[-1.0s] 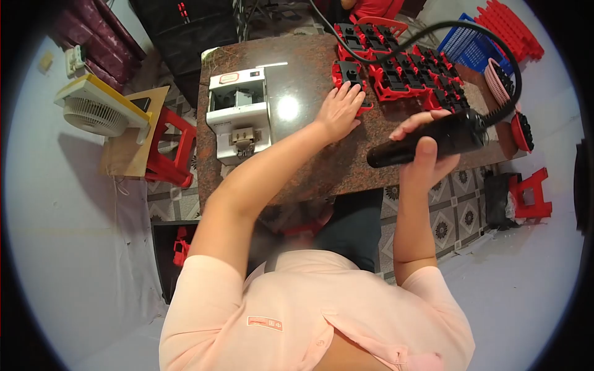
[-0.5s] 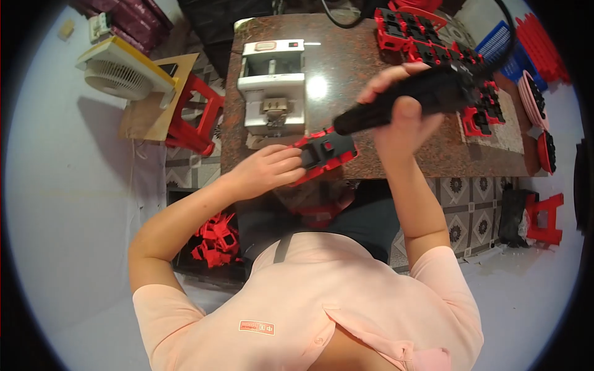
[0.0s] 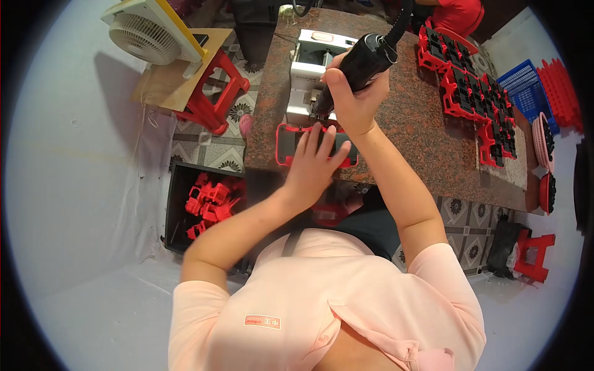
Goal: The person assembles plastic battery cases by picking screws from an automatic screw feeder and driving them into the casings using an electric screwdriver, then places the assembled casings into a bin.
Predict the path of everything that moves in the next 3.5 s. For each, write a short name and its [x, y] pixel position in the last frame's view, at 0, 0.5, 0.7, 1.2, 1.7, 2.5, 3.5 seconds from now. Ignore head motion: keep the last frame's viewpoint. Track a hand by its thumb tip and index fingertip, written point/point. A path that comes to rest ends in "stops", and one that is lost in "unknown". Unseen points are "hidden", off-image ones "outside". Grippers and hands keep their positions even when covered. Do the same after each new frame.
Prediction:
black electric screwdriver: [353, 72] [345, 60] [343, 53] [308, 68] [295, 72] [340, 70] [289, 113]
left hand: [328, 167]/[344, 144] [321, 170]/[336, 145] [326, 170]/[336, 141] [332, 165]/[340, 141] [334, 161]/[340, 139] [330, 173]/[342, 146] [340, 168]/[337, 144]
right hand: [326, 68]/[348, 56] [309, 63]/[335, 45] [311, 45]/[333, 35] [294, 65]/[305, 40] [272, 76]/[287, 50] [318, 68]/[333, 51] [270, 130]/[281, 81]

